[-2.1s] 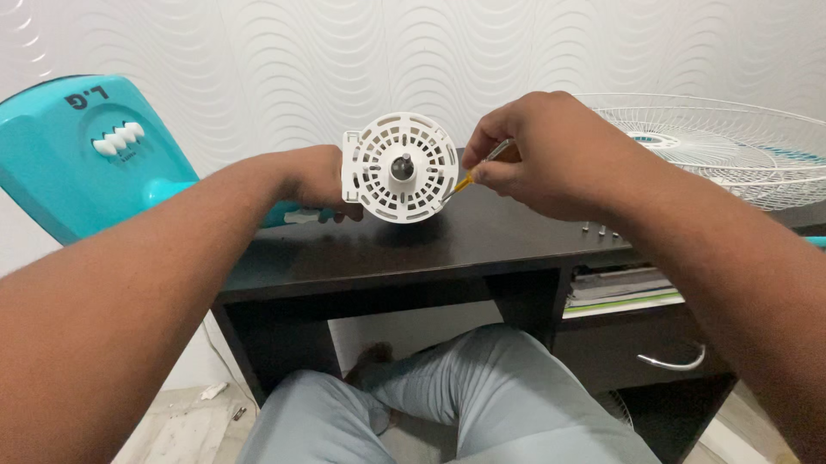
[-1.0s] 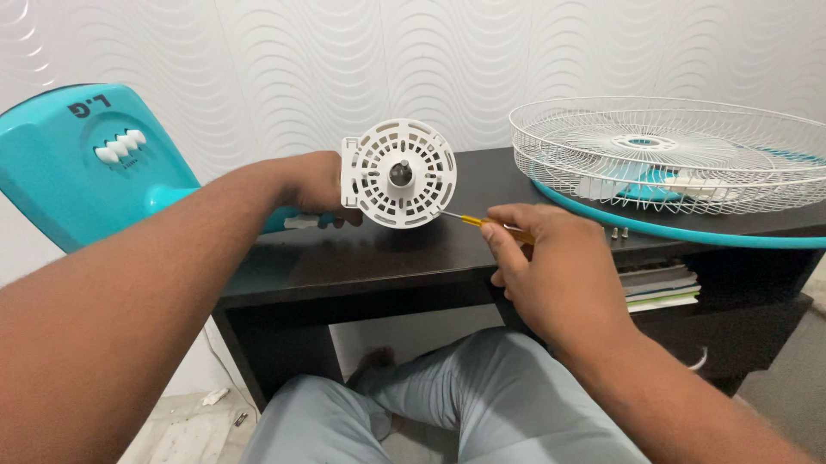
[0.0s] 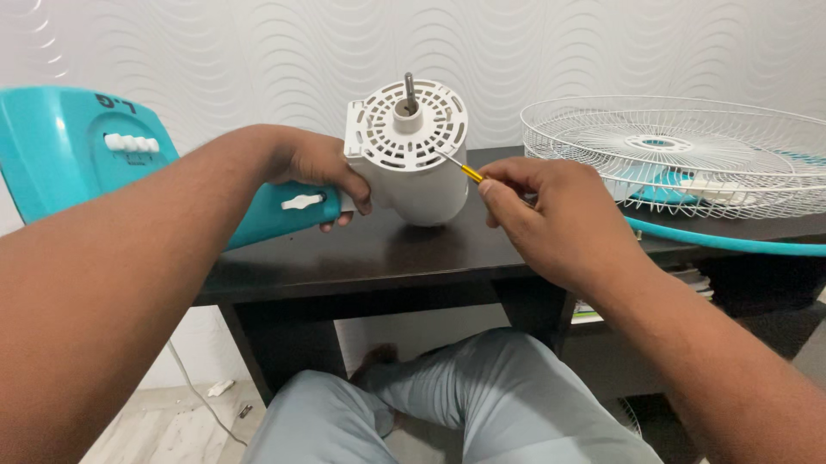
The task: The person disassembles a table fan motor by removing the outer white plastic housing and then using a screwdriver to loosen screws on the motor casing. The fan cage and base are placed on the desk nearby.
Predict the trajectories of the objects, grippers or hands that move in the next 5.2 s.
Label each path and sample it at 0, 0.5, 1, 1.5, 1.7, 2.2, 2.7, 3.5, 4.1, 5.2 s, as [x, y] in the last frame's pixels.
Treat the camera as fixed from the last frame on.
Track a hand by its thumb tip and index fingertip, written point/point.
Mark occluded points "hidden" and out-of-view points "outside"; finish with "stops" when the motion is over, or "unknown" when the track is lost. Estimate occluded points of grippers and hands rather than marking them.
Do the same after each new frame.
teal table fan body with motor: [142, 168] [244, 219] [188, 212] stops
yellow screwdriver: [474, 175] [491, 136] [482, 163] [483, 168] [479, 167] [479, 172] [478, 174] [485, 172] [489, 176] outside
round white vented motor cover: [408, 125] [407, 101] [412, 87] [415, 89] [412, 87] [417, 95] [419, 68] [354, 56] [336, 104] [357, 14]
white cup-shaped motor housing: [426, 191] [424, 174] [420, 163] [427, 171] stops
left hand: [367, 211]/[363, 211] [373, 213]/[352, 197] [425, 95]/[368, 67] [447, 111]/[378, 77] [458, 96]/[390, 97] [440, 128]/[377, 73] [456, 94]/[375, 77] [381, 77]/[323, 60] [356, 129]/[321, 103] [375, 154]/[274, 66]
right hand: [488, 189]/[482, 179] [423, 177]/[479, 117] [418, 197]/[463, 155] [421, 196]/[466, 164] [420, 194]/[463, 161] [420, 204]/[465, 167] [414, 208]/[464, 164] [423, 197]/[479, 165] [435, 197]/[476, 163] outside

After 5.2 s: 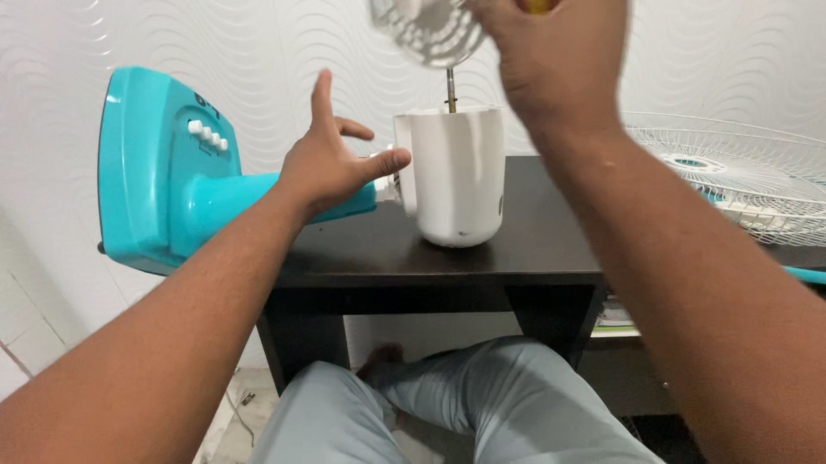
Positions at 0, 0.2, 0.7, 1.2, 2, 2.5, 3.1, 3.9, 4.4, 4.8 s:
teal table fan body with motor: [226, 200] [227, 201] [233, 198] [230, 195] [230, 201] [180, 180] [201, 94] [269, 176] [272, 180] [270, 183]
yellow screwdriver: [537, 5] [735, 5] [698, 146] [673, 97] [533, 173] [544, 184] [767, 113] hidden hidden hidden
round white vented motor cover: [430, 23] [604, 15] [682, 174] [690, 172] stops
white cup-shaped motor housing: [453, 177] [453, 177] [453, 177] [453, 177] [464, 172] [474, 189] [670, 117] [823, 156] outside outside
left hand: [410, 157]/[319, 67] [410, 204]/[373, 158] [412, 203]/[368, 162] [409, 223]/[378, 165] [389, 212]/[384, 151] [385, 191]/[367, 111] [417, 78]/[386, 26] [416, 195]/[417, 148] [414, 197]/[414, 148] [411, 197]/[408, 149]
right hand: outside [652, 3]/[678, 9] [690, 184]/[708, 165] [649, 123]/[667, 119] [455, 221]/[540, 123] [471, 246]/[539, 156] [647, 184]/[770, 81] [817, 106]/[803, 131] outside unknown

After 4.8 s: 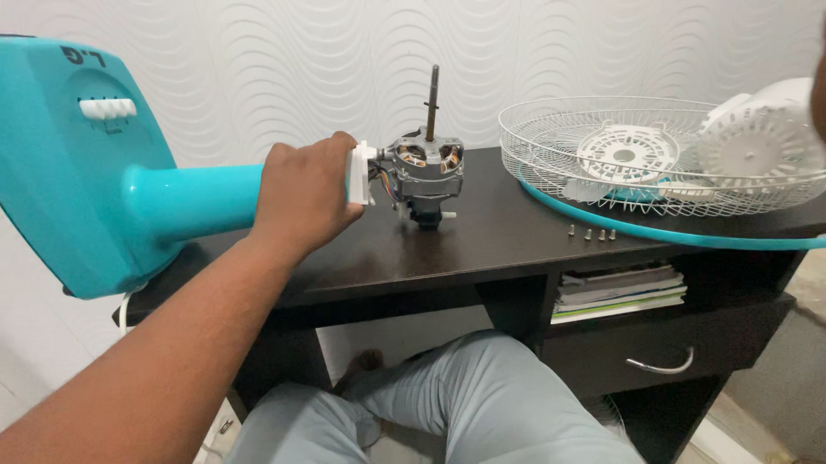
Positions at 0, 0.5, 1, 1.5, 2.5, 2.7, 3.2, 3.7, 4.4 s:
teal table fan body with motor: [200, 200] [196, 196] [206, 190] [207, 182] [301, 141] [304, 140] [308, 143] [293, 142] [290, 132]
yellow screwdriver: hidden [502, 156] [476, 183] [479, 190] [471, 179] [473, 181] [452, 179] [449, 186] [427, 210]
left hand: [361, 201]/[351, 151] [359, 203]/[351, 129] [360, 205]/[361, 140] [357, 208]/[363, 148] [385, 193]/[364, 122] [391, 202]/[352, 122] [430, 186]/[351, 128] [393, 179]/[348, 131] [395, 174]/[345, 129]

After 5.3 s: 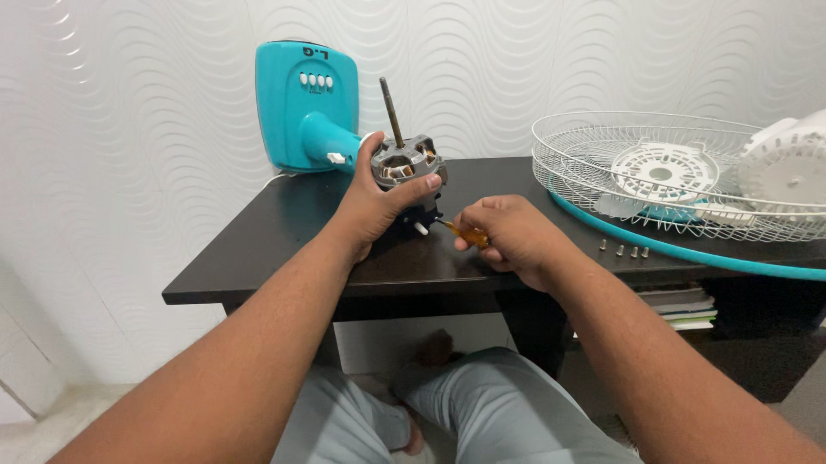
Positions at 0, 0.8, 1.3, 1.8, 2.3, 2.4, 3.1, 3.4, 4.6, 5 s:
yellow screwdriver: [462, 232] [467, 231] [465, 231] [468, 232] [466, 232] [469, 225] [445, 232] [439, 238] [434, 240] [431, 241]
right hand: [463, 221]/[457, 229] [466, 218]/[460, 224] [466, 218]/[460, 224] [466, 219]/[460, 224] [465, 214]/[459, 222] [464, 213]/[460, 220] [457, 230]/[454, 244] [451, 236]/[453, 251] [444, 245]/[444, 250] [443, 256]/[444, 248]

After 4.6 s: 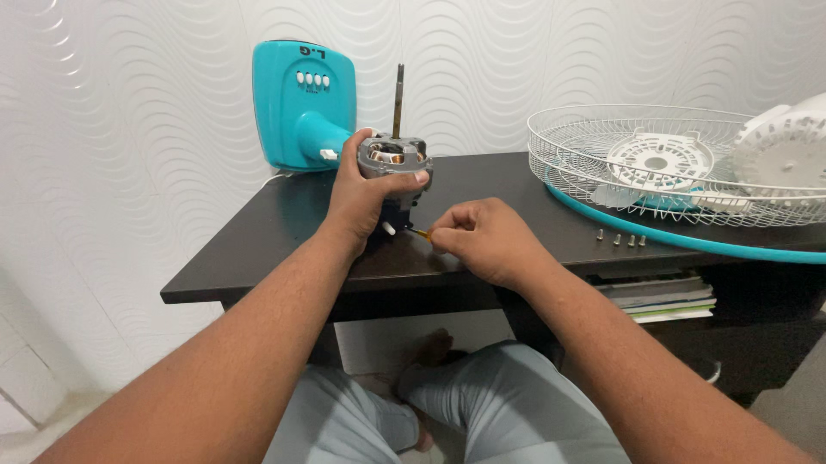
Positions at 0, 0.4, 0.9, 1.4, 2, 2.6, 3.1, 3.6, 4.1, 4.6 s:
right hand: [438, 239]/[438, 245] [436, 250]/[438, 243] [431, 245]/[438, 239] [428, 230]/[447, 240] [422, 240]/[441, 247] [426, 228]/[448, 237] [428, 235]/[444, 235] [446, 219]/[453, 231] [438, 224]/[453, 237] [440, 227]/[456, 236]

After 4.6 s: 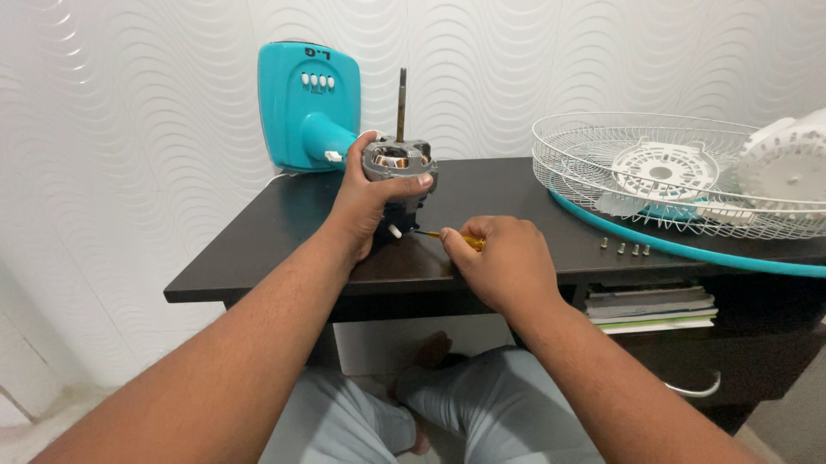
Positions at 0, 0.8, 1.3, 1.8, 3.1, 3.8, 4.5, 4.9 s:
right hand: [444, 233]/[460, 242] [443, 241]/[456, 240] [443, 233]/[453, 245] [445, 245]/[449, 237] [440, 248]/[445, 232] [439, 244]/[448, 227] [440, 242]/[448, 244] [440, 241]/[447, 241]

